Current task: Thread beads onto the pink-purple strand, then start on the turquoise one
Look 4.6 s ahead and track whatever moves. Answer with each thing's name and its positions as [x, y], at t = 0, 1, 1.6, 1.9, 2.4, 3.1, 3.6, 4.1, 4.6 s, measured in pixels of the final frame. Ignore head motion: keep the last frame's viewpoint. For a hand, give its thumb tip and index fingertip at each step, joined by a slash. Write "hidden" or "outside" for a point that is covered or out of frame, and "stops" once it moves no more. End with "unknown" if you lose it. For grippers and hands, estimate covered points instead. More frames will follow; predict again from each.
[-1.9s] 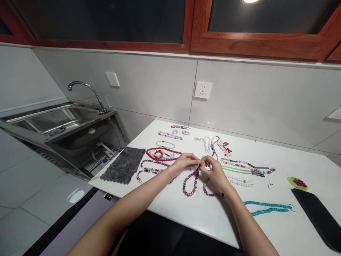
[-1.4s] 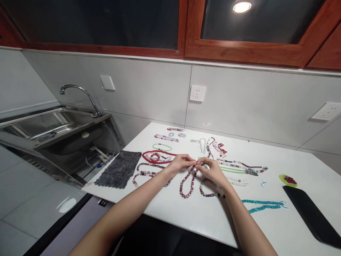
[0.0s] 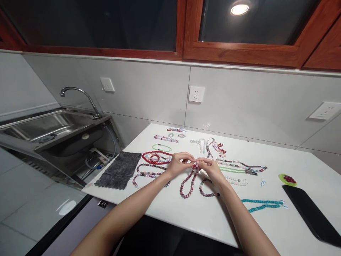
left hand: [196, 163]/[195, 163] [195, 164]/[196, 164] [196, 168]/[196, 167] [195, 172]/[197, 170] [193, 173]/[196, 171] [199, 174]/[197, 172] [200, 174]/[198, 173] [196, 163]/[194, 162] [196, 159]/[195, 161]
right hand: [198, 162]/[196, 163] [201, 165]/[201, 167] [202, 163]/[202, 166] [202, 162]/[202, 165] [200, 164]/[200, 165] [202, 163]/[203, 164] stops

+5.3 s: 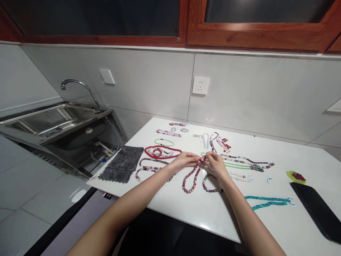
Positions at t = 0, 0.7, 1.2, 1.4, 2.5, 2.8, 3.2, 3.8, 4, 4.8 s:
left hand: [200, 159]/[201, 159] [200, 158]/[201, 159] [201, 158]/[202, 160] [201, 158]/[202, 160] [198, 166]/[199, 167] [198, 169]/[199, 168] stops
right hand: [206, 155]/[206, 158] [206, 156]/[206, 158] [207, 154]/[205, 154] [205, 158]/[203, 157] [203, 162]/[203, 167] [204, 166]/[203, 169] [204, 168]/[205, 170] stops

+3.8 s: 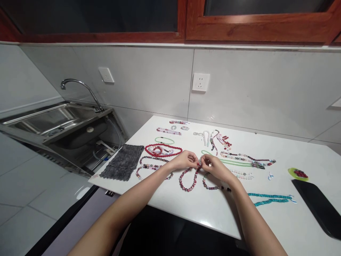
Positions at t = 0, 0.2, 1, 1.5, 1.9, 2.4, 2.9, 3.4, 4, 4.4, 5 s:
left hand: [198, 168]/[199, 166] [198, 167]/[198, 166] [198, 169]/[198, 166] [198, 170]/[198, 167] [197, 166]/[198, 165] [197, 168]/[199, 165] [197, 168]/[199, 166] [202, 154]/[201, 157] [200, 151]/[200, 152] [199, 154]/[197, 151] [197, 156]/[196, 156]
right hand: [204, 165]/[204, 167] [204, 166]/[205, 167] [202, 166]/[205, 167] [201, 165]/[205, 167] [202, 165]/[204, 166] [203, 163]/[204, 165] [204, 163]/[206, 165] [206, 155]/[203, 158] [206, 154]/[203, 156] [204, 157]/[201, 159] [203, 158]/[201, 161]

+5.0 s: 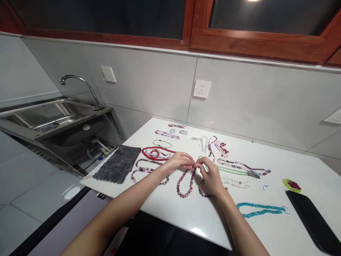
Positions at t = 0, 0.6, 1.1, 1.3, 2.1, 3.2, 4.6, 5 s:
left hand: [195, 162]/[193, 162] [196, 159]/[198, 160] [198, 175]/[199, 173] [199, 173]/[199, 169] [198, 162]/[198, 162] [197, 161]/[197, 162] [195, 172]/[193, 175] [194, 170]/[193, 173]
right hand: [200, 164]/[197, 167] [203, 162]/[200, 164] [205, 160]/[203, 163] [206, 157]/[204, 161] [199, 161]/[198, 161] [203, 162]/[199, 164] [199, 169]/[194, 170] [199, 164]/[196, 168]

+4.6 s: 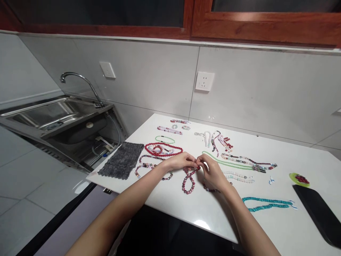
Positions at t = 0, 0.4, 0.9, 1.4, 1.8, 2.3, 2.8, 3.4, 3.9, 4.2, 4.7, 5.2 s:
left hand: [199, 167]/[197, 170] [198, 165]/[197, 168] [198, 168]/[197, 171] [200, 167]/[199, 168] [201, 164]/[200, 164] [199, 162]/[200, 164] [198, 162]/[200, 163] [198, 161]/[198, 161] [198, 159]/[197, 162] [197, 159]/[196, 161] [198, 159]/[195, 159] [195, 163]/[197, 160]
right hand: [203, 164]/[198, 166] [203, 160]/[200, 163] [201, 162]/[197, 166] [202, 161]/[200, 164] [202, 161]/[201, 159] [204, 161]/[204, 160] [204, 164]/[202, 166] [203, 165]/[201, 167] [197, 164]/[198, 157] [196, 161]/[196, 160] [197, 160]/[197, 160] [199, 163]/[198, 163]

